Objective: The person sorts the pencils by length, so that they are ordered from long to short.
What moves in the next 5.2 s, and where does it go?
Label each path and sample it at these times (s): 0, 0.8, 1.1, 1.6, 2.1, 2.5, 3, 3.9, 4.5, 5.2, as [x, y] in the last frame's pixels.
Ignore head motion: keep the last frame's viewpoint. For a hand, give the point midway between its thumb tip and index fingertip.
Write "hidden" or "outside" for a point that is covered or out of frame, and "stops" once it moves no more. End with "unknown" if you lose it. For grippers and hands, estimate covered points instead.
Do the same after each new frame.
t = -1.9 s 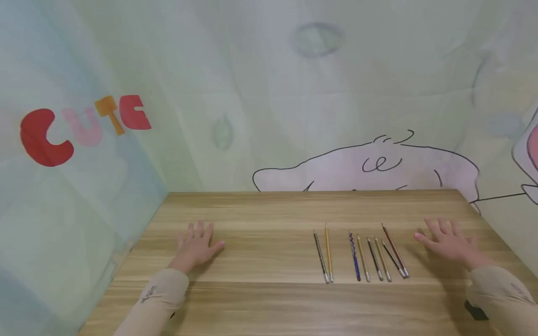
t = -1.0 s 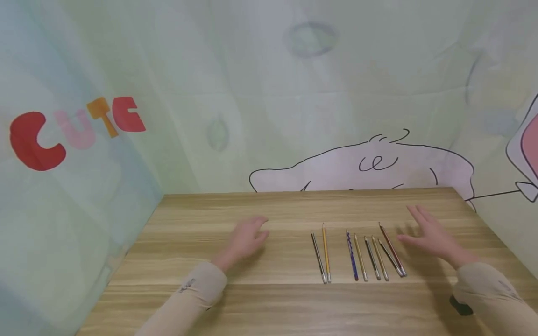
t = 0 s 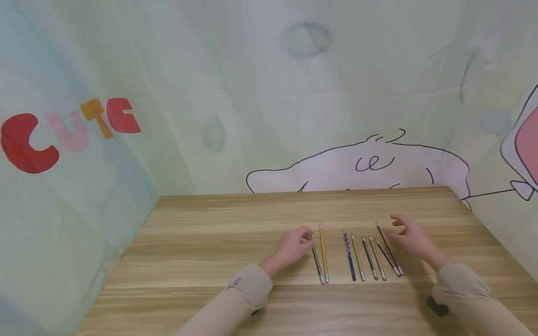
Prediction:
long yellow pencil: [324, 253] [324, 253] [324, 253] [323, 253] [324, 253] [324, 253] [324, 251] [326, 241] [330, 234] [340, 235]
red pencil: [389, 247] [389, 247] [389, 247] [388, 247] [388, 247] [389, 247] [389, 247] [387, 235] [379, 226] [361, 229]
left hand: [304, 236] [312, 240] [314, 240] [315, 246] [315, 247] [313, 247] [315, 247] [317, 234] [321, 230] [331, 230]
right hand: [377, 223] [373, 233] [372, 234] [371, 236] [371, 238] [371, 239] [371, 238] [370, 223] [366, 213] [349, 218]

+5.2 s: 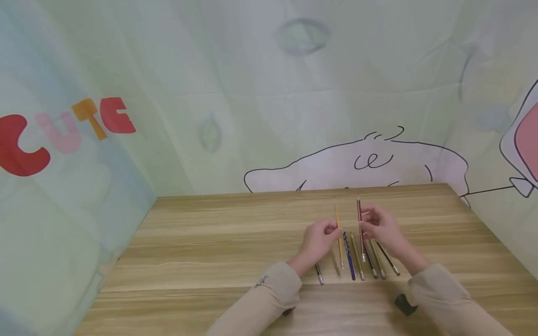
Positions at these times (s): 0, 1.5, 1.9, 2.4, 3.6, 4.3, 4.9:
long yellow pencil: [339, 234] [342, 237] [333, 236] [305, 238] [253, 243] [229, 244] [228, 245]
red pencil: [361, 229] [350, 237] [343, 235] [325, 237] [281, 247] [267, 250] [253, 250]
left hand: [330, 229] [334, 232] [325, 230] [297, 230] [247, 235] [223, 240] [223, 242]
right hand: [348, 217] [337, 226] [331, 224] [313, 224] [268, 235] [253, 236] [241, 238]

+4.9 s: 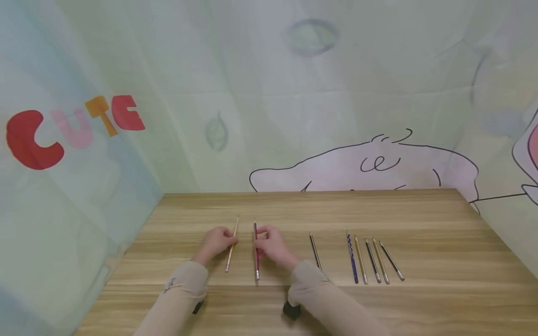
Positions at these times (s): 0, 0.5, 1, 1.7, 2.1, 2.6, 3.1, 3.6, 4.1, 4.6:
long yellow pencil: [232, 244] [233, 246] [237, 255] [240, 261] stops
red pencil: [256, 249] [252, 252] [251, 257] [251, 264] stops
left hand: [227, 240] [227, 241] [230, 248] [233, 254] stops
right hand: [245, 237] [241, 239] [240, 245] [241, 252] stops

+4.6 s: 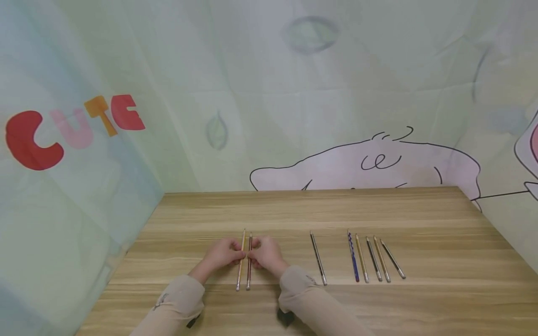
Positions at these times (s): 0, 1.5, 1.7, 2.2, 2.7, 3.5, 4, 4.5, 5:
left hand: [233, 252] [243, 229] [248, 230] [268, 238] [289, 248] [305, 251] [309, 252] stops
right hand: [240, 250] [258, 240] [267, 238] [291, 233] [320, 229] [338, 237] [337, 241] [333, 245] [332, 247]

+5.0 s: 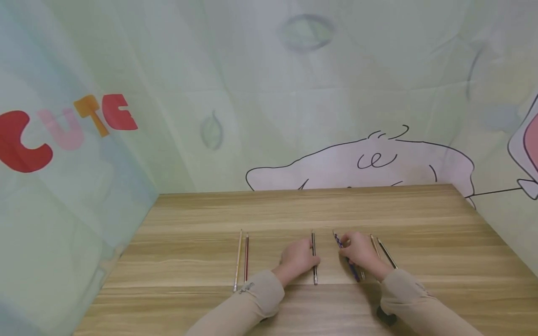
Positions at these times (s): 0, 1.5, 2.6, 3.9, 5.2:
black striped pencil: [314, 257] [315, 252] [315, 240] [319, 244] [318, 244]
blue patterned pencil: [346, 255] [347, 254] [339, 240] [326, 244] [325, 244]
left hand: [305, 255] [306, 248] [306, 241] [310, 245] [310, 246]
right hand: [329, 246] [330, 245] [326, 230] [313, 234] [312, 235]

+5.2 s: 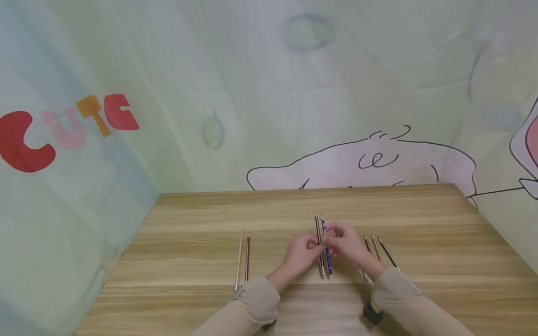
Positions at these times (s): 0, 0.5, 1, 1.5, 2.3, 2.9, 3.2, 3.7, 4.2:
black striped pencil: [319, 244] [319, 244] [313, 243] [299, 242] [268, 247] [264, 253] [262, 255] stops
blue patterned pencil: [326, 244] [325, 244] [320, 245] [311, 248] [299, 250] [287, 253] [283, 255] [279, 256] [275, 259]
left hand: [311, 246] [310, 246] [305, 245] [291, 243] [260, 247] [256, 253] [253, 256] [251, 259] [250, 259]
right hand: [313, 234] [311, 235] [307, 235] [298, 237] [286, 241] [274, 242] [270, 244] [266, 246] [262, 249]

